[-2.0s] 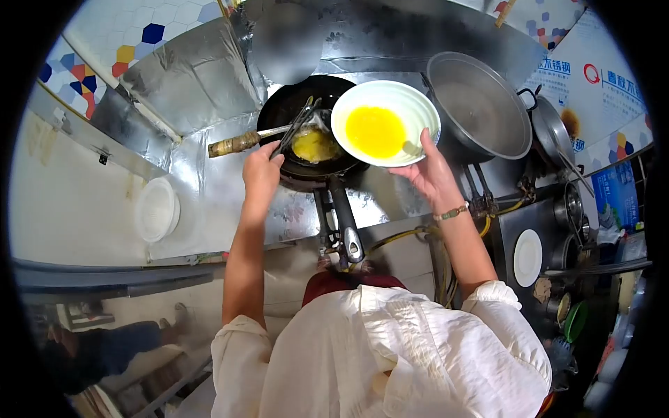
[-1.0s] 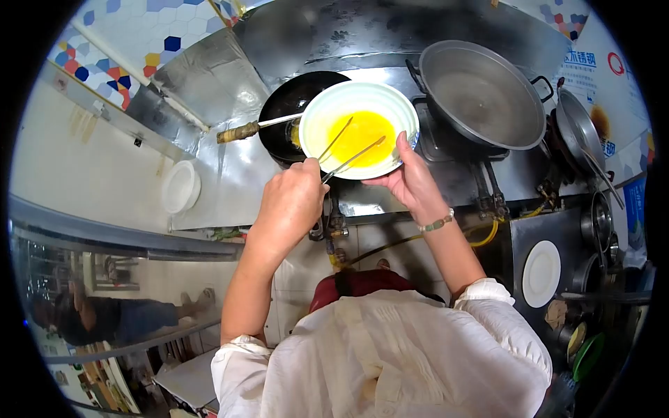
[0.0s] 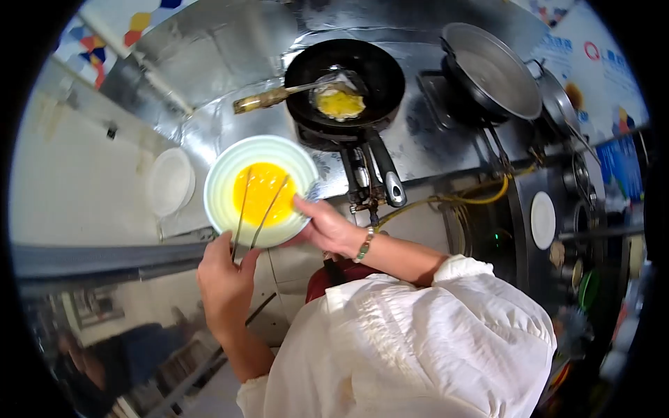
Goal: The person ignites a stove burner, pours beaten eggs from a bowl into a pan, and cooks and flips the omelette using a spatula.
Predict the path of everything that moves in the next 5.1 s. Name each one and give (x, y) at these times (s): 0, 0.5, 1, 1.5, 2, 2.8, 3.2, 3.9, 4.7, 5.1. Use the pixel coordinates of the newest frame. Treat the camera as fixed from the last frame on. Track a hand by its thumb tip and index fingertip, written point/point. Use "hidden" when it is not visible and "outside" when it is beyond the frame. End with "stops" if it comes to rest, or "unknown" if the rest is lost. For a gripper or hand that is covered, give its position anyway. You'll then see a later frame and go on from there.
pale green bowl: (261, 191) (267, 176) (262, 190) (226, 176) (230, 167) stops
metal tongs: (252, 214) (255, 216) (258, 211) (224, 192) hidden hidden (226, 189) stops
metal spatula with wooden handle: (298, 89) (298, 89) (298, 89) (298, 89) (298, 89) (307, 107) (313, 110) (317, 105) (345, 110) (346, 103)
black frying pan: (345, 87) (345, 87) (345, 87) (345, 87) (345, 87) (361, 81) (364, 76) (361, 80) (357, 86) (353, 84)
yellow omelette: (340, 102) (340, 102) (340, 102) (340, 102) (340, 102) (349, 97) (357, 87) (362, 89) (356, 93) (358, 93)
left hand: (255, 255)/(232, 233) (248, 262)/(231, 231) (259, 241)/(243, 228) (227, 215)/(214, 205) (230, 136)/(215, 118) (294, 144)/(281, 130) (314, 176)/(289, 160) (313, 154)/(293, 138) (340, 148)/(329, 136) (341, 142)/(332, 129)
right hand: (299, 194)/(279, 196) (305, 175)/(278, 177) (292, 187)/(279, 188) (245, 182)/(241, 182) (295, 199)/(285, 208) (382, 147)/(375, 157) (391, 150)/(402, 157) (398, 148)/(409, 157) (396, 148)/(403, 156) (395, 147)/(387, 155)

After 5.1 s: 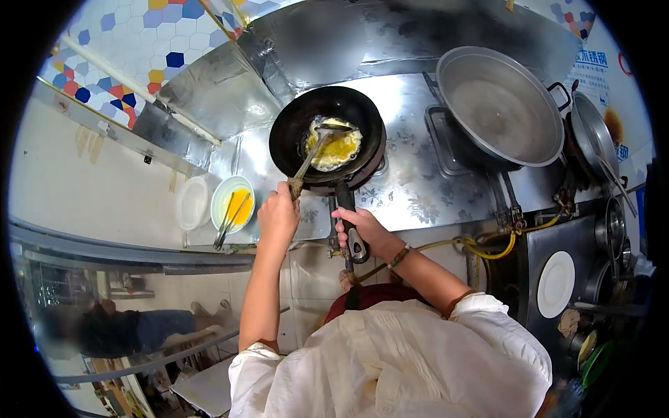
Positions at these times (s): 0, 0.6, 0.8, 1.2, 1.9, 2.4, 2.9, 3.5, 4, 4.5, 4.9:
metal spatula with wooden handle: (307, 162) (297, 161) (293, 161) (288, 156) (287, 166) (301, 160) (281, 173) (277, 178) (285, 172) (287, 179) (279, 182)
right hand: (340, 210)/(335, 217) (344, 209)/(341, 218) (348, 207)/(345, 217) (351, 207)/(340, 219) (389, 211)/(379, 213) (392, 216)/(381, 219) (401, 228)/(389, 229) (384, 234)/(373, 233) (387, 231)/(376, 229) stops

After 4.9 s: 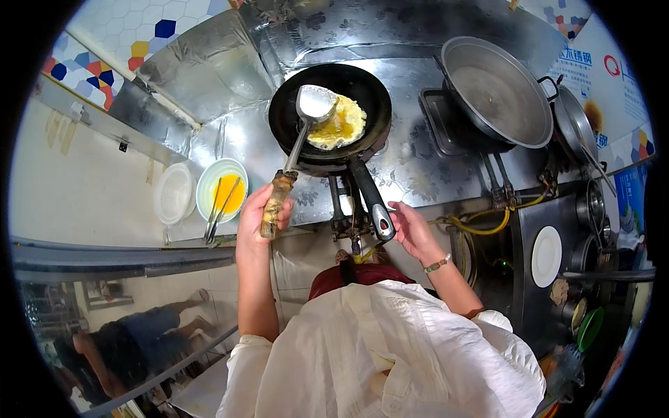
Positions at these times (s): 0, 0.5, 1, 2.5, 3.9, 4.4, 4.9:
metal spatula with wooden handle: (294, 157) (292, 158) (309, 168) (311, 170) (304, 171) (298, 165) (297, 160)
left hand: (268, 184)/(282, 184) (265, 188)/(278, 188) (284, 197)/(293, 202) (275, 202)/(288, 205) (266, 199)/(282, 202) (275, 189)/(287, 194) (278, 183)/(287, 190)
right hand: (402, 203)/(387, 205) (406, 169)/(397, 168) (410, 178)/(400, 177) (374, 127)/(362, 119) (361, 114)/(362, 110) (418, 99)/(404, 103) (576, 322)/(470, 395)

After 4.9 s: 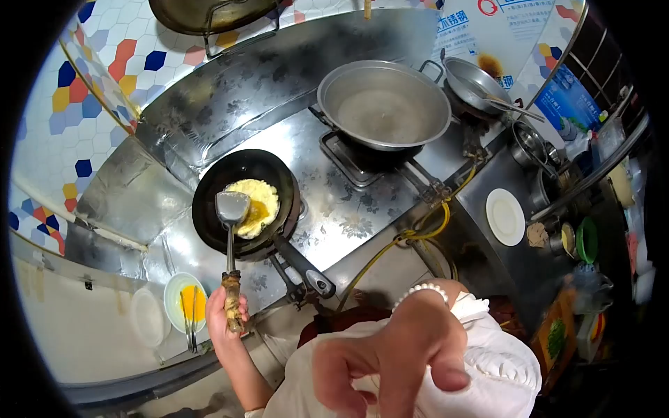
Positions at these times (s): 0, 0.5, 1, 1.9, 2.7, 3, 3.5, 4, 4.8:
metal spatula with wooden handle: (231, 257) (228, 264) (224, 257) (224, 248) (237, 233) (239, 226) (243, 237) stops
left hand: (219, 286)/(229, 289) (221, 293)/(231, 295) (218, 290)/(229, 288) (230, 276)/(234, 280) (244, 269)/(233, 261) (253, 261)/(236, 258) (270, 314)/(273, 315) (289, 307)/(298, 310) (292, 305)/(298, 307)
right hand: (463, 342)/outside (376, 202)/(342, 227) (492, 225)/(471, 222) (471, 248)/(471, 247) (428, 257)/(432, 262) (405, 258)/(407, 260) (393, 263)/(401, 264) (397, 266)/(406, 269) (375, 275)/(384, 276)

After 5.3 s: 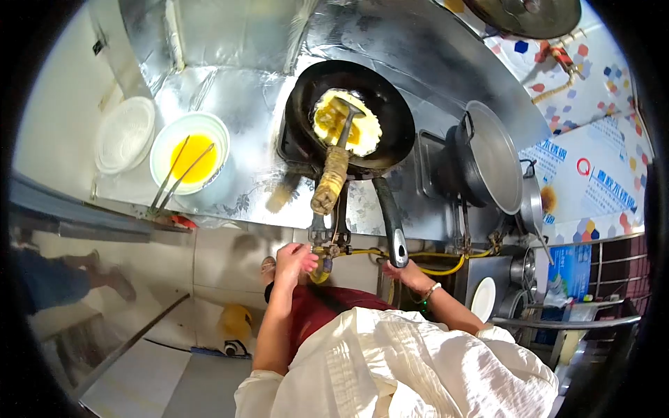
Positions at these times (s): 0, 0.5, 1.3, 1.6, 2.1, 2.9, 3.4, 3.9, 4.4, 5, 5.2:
metal spatula with wooden handle: (341, 144) (341, 144) (341, 144) (341, 144) (344, 134) (324, 122) (323, 122) (329, 124) (338, 143) (327, 153) (325, 151)
right hand: (388, 267)/(385, 270) (392, 262)/(387, 267) (399, 255)/(392, 261) (399, 249)/(395, 256) (398, 260)/(399, 259) (387, 274)/(388, 277) (388, 279)/(386, 282) (389, 277)/(388, 281) (400, 269)/(397, 274) (421, 121)/(418, 120) (410, 117)/(410, 118)

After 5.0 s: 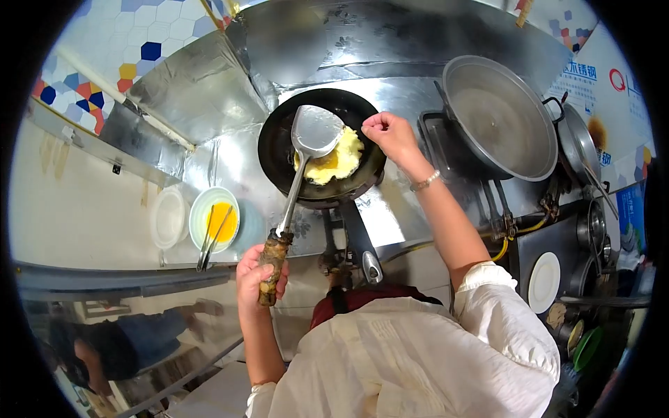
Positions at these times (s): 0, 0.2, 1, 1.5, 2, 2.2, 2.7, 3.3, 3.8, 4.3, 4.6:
metal spatula with wooden handle: (292, 199) (287, 198) (282, 200) (283, 201) (283, 201) (283, 207) (281, 202) (272, 195) (262, 189) (277, 192) (279, 190)
yellow omelette: (332, 156) (332, 156) (332, 156) (332, 156) (332, 156) (332, 156) (332, 156) (331, 151) (331, 141) (336, 146) (332, 149)
left hand: (267, 266)/(272, 246) (266, 271)/(270, 250) (265, 274)/(266, 250) (266, 274)/(267, 251) (271, 268)/(271, 248) (273, 269)/(272, 250) (285, 265)/(276, 244) (274, 257)/(262, 239) (269, 252)/(254, 232) (280, 253)/(266, 234) (285, 247)/(270, 231)
right hand: (365, 129)/(367, 128) (354, 130)/(359, 129) (344, 126)/(349, 128) (345, 128)/(350, 129) (375, 372)/(384, 355) (435, 381)/(433, 370) (387, 229)/(379, 246) (360, 238)/(368, 246) (385, 226)/(387, 233) (395, 222)/(405, 228) (394, 225)/(402, 228)

